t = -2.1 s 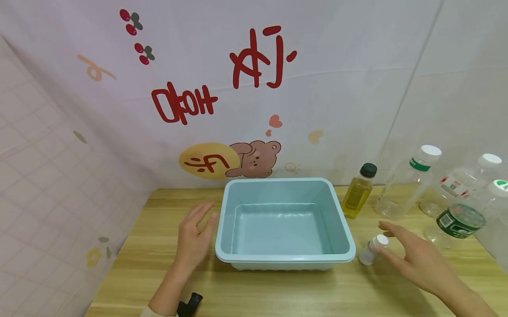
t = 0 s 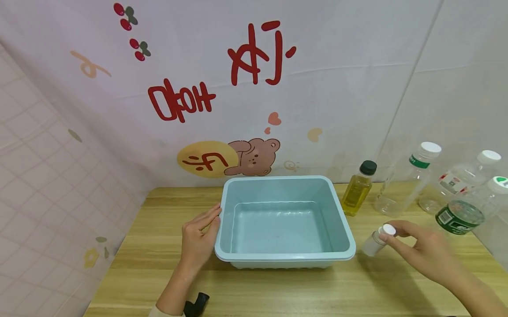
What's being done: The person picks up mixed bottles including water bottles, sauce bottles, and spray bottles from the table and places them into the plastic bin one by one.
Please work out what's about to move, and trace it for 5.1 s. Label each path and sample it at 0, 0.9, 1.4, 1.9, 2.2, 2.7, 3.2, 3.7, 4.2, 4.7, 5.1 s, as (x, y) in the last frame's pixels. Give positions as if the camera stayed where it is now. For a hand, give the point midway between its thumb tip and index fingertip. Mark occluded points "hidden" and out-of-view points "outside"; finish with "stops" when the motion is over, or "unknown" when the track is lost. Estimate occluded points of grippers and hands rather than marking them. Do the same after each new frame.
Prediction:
small translucent bottle with white cap: (378, 240) (385, 219) (377, 206) (362, 196) (348, 187) (317, 171) (289, 162) (266, 169) (251, 182) (246, 188) (245, 195)
right hand: (385, 235) (396, 212) (386, 199) (368, 187) (353, 178) (320, 161) (289, 151) (262, 160) (246, 174) (241, 183) (240, 190)

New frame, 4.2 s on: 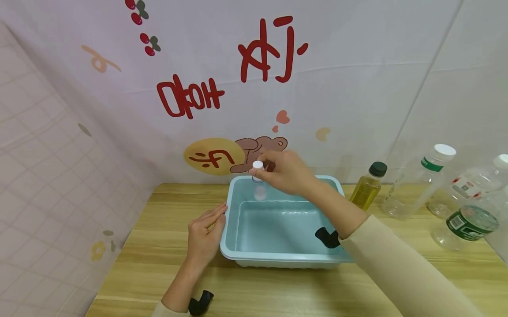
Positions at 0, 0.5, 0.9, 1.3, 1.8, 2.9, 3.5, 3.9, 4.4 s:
small translucent bottle with white cap: (259, 180) (253, 187) (252, 194) (254, 203) (257, 208) stops
right hand: (254, 172) (248, 182) (247, 189) (251, 199) (255, 205) (260, 192) (276, 186) (290, 189) (306, 179)

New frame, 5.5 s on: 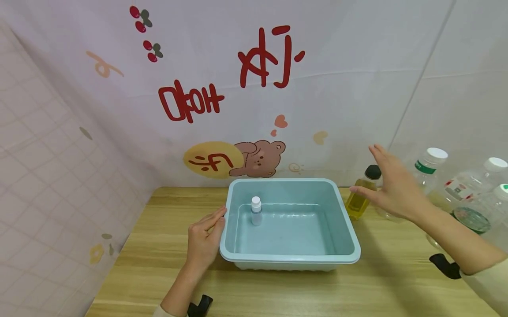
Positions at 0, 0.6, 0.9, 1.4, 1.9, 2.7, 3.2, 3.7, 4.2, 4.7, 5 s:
yellow oil bottle with dark cap: (363, 193) (363, 193) (363, 193) (363, 194) (363, 194) (363, 193) (363, 190) (366, 182) (369, 173) (367, 164) (363, 161)
right hand: (363, 168) (374, 170) (374, 170) (374, 173) (372, 176) (373, 175) (375, 170) (381, 161) (386, 149) (385, 136) (380, 131)

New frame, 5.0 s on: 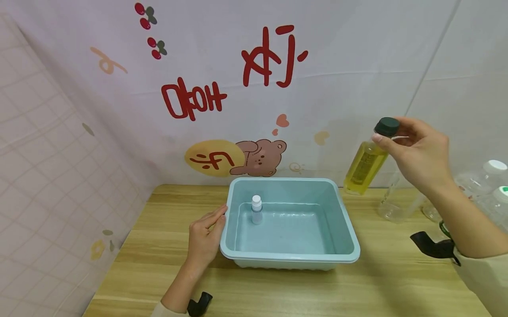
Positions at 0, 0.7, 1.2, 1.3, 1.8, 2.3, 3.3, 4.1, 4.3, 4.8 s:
yellow oil bottle with dark cap: (368, 159) (346, 160) (320, 165) (316, 168) (301, 177) (291, 188) (284, 202) stops
right hand: (382, 131) (356, 131) (325, 137) (319, 139) (299, 155) (289, 168) (284, 190) (287, 190) (290, 186) (301, 174)

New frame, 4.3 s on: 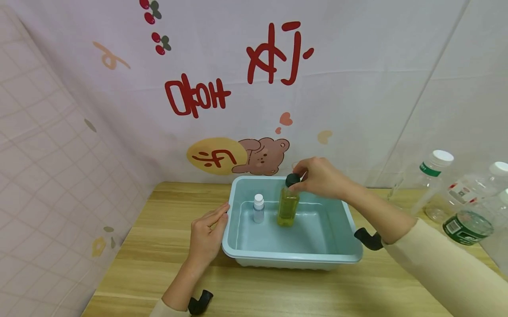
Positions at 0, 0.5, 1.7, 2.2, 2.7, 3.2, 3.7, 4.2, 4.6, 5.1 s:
right hand: (293, 186) (305, 173) (392, 144) (424, 144) (442, 147) (443, 154) (436, 160) (434, 166) (436, 166) (431, 161)

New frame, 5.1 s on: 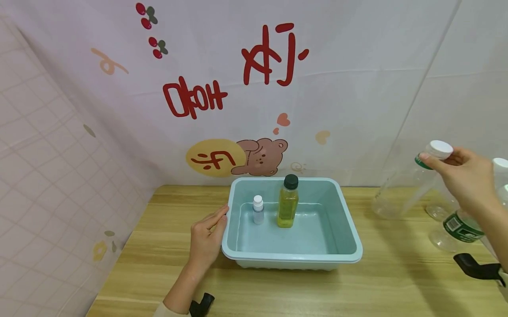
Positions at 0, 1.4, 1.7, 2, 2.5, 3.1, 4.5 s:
clear bottle with white cap and green neck band: (410, 182) (401, 164) (400, 160) (399, 154) (391, 153) (356, 160) (321, 194)
right hand: (429, 158) (429, 129) (429, 123) (429, 116) (419, 113) (383, 121) (328, 167)

